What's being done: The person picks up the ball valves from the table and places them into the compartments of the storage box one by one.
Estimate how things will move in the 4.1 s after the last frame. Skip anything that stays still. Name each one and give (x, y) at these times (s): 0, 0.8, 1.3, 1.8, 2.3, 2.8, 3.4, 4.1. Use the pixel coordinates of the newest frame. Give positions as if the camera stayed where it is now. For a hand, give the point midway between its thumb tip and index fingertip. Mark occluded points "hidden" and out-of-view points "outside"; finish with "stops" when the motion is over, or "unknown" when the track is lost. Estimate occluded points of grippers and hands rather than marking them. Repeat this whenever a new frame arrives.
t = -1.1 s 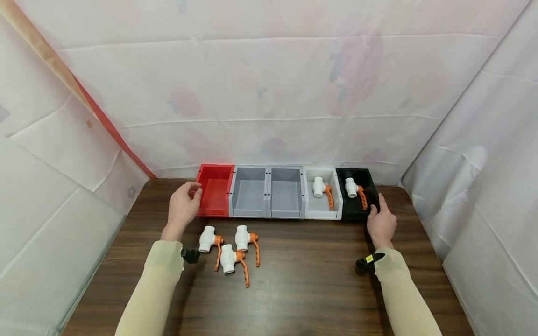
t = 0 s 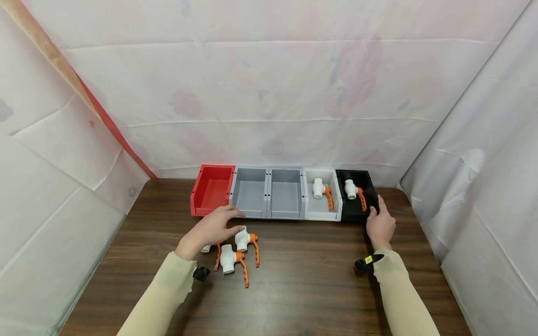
white ball valve with orange handle: (245, 240) (245, 240) (247, 242) (246, 242) (248, 241) (252, 239) (265, 230) (275, 209)
left hand: (236, 226) (244, 243) (243, 247) (243, 246) (244, 246) (250, 243) (263, 232) (274, 209)

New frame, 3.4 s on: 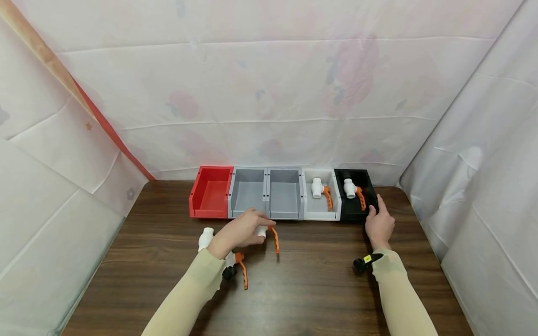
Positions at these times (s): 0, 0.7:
white ball valve with orange handle: (264, 231) (274, 210)
left hand: (262, 232) (273, 209)

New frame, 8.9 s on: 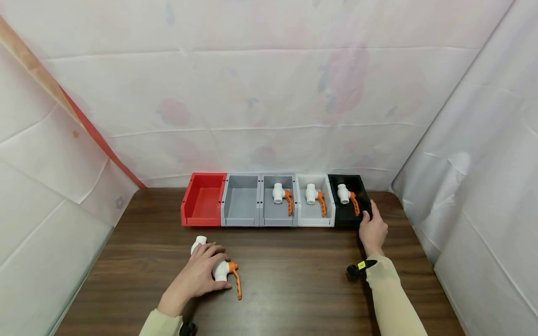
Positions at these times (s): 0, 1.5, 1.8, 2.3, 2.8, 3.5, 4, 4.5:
white ball valve with orange handle: (224, 270) (228, 269) (226, 264) (224, 255) (225, 247) (233, 228) (237, 217) (239, 212)
left hand: (222, 274) (228, 276) (226, 271) (225, 261) (225, 252) (232, 232) (236, 219) (238, 216)

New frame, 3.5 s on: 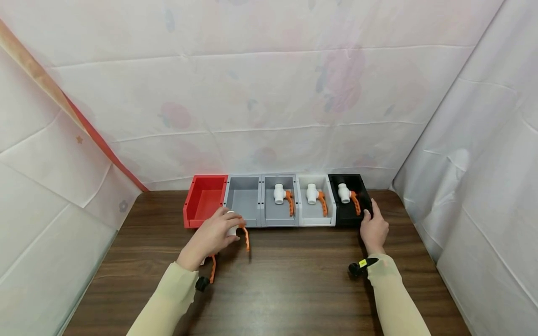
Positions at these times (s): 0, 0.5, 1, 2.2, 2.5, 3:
white ball valve with orange handle: (235, 229) (239, 218) (241, 213) (243, 201) (244, 197) (246, 191)
left hand: (234, 233) (238, 220) (239, 216) (240, 205) (241, 200) (244, 193)

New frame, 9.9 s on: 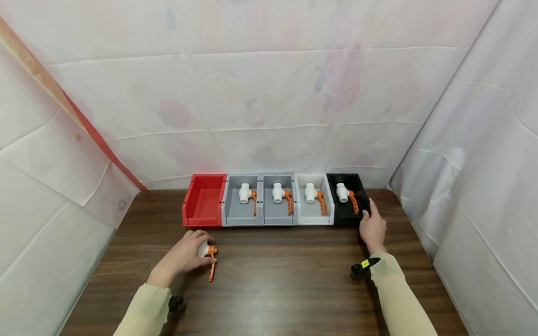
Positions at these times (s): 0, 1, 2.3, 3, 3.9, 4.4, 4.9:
white ball valve with orange handle: (203, 250) (204, 251) (196, 226) (199, 206) (203, 199) (203, 198) (209, 197)
left hand: (206, 253) (200, 258) (190, 229) (192, 209) (198, 203) (197, 201) (202, 200)

